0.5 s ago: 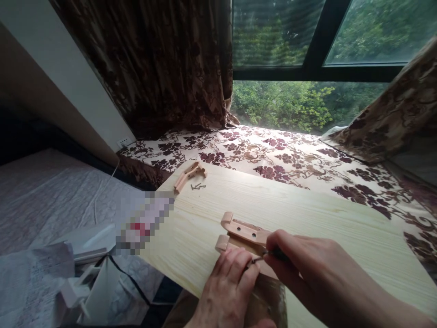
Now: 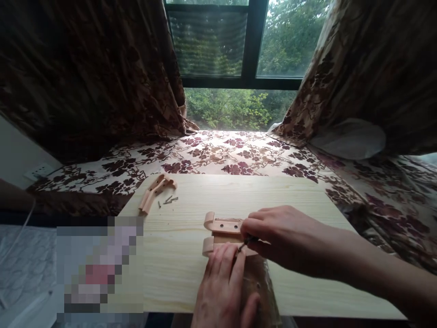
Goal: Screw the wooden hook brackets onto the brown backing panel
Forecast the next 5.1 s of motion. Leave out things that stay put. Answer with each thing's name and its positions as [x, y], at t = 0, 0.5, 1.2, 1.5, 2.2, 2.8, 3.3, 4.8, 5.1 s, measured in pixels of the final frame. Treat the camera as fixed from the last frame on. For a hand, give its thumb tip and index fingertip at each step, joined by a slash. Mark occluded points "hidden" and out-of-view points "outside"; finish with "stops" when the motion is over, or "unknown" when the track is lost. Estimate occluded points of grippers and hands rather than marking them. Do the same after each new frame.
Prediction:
small dark-handled screwdriver: [249, 241] [242, 236] [240, 234] [242, 234] [242, 234] [243, 233] [244, 232] [240, 239] [241, 235]
right hand: [253, 242]/[254, 248] [245, 237]/[243, 237] [245, 235]/[248, 241] [246, 234]/[247, 236] [244, 232]/[247, 236] [248, 236]/[252, 239] [251, 234]/[254, 239] [243, 241]/[247, 246] [246, 238]/[248, 240]

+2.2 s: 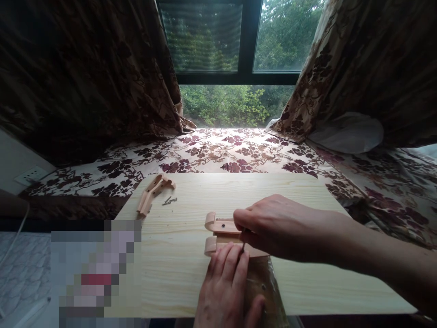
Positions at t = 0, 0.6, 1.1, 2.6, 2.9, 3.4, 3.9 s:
right hand: [247, 232]/[251, 236] [251, 236]/[255, 240] [254, 234]/[258, 239] [246, 242]/[251, 247] [249, 239]/[252, 241] [249, 240]/[247, 241] [246, 235]/[247, 239]

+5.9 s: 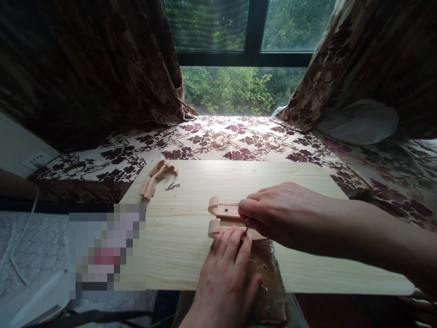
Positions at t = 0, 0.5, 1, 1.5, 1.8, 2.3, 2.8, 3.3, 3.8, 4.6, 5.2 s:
left hand: [249, 269]/[251, 237] [249, 269]/[251, 236] [250, 270]/[252, 236] [249, 269]/[252, 237] [250, 270]/[253, 238] [251, 270]/[252, 237] [251, 270]/[251, 237] [250, 270]/[251, 237] [251, 270]/[252, 236] [248, 283]/[256, 264] [248, 268]/[250, 237]
right hand: [255, 223]/[257, 228] [253, 226]/[255, 229] [254, 222]/[257, 228] [253, 224]/[255, 228] [257, 222]/[257, 225] [255, 223]/[259, 227] [254, 225]/[257, 228] [254, 222]/[253, 225] [256, 222]/[257, 226] [260, 221]/[267, 227] [245, 221]/[250, 221]

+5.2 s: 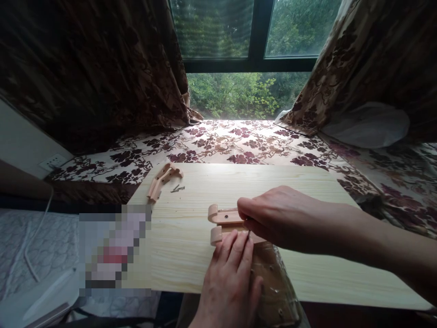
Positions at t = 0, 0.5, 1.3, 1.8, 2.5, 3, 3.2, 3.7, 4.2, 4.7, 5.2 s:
right hand: [250, 224]/[254, 224] [254, 223]/[257, 224] [257, 225]/[263, 234] [255, 225]/[261, 232] [255, 224]/[263, 228] [258, 227]/[266, 231] [255, 229]/[263, 234] [254, 226]/[263, 234] [255, 227]/[260, 232] [260, 227]/[264, 233] [255, 225]/[261, 235]

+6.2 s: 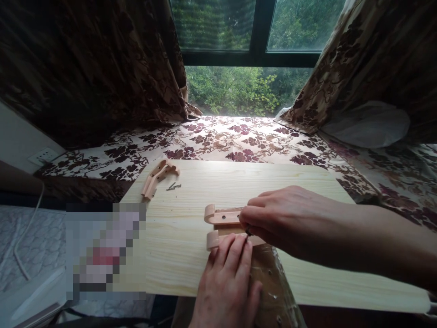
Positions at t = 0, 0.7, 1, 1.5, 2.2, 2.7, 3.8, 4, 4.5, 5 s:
right hand: [257, 232]/[258, 239] [254, 227]/[262, 231] stops

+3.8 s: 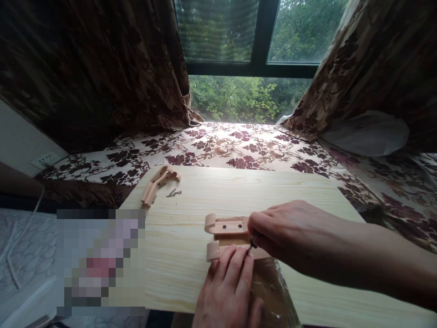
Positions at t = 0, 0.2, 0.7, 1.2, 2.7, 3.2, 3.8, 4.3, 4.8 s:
right hand: [263, 242]/[269, 248] [265, 241]/[268, 249] [260, 242]/[265, 246] [262, 240]/[268, 245] [257, 237]/[264, 239] [254, 237]/[263, 241] [257, 236]/[264, 241] [258, 236]/[267, 242] [258, 238]/[269, 246]

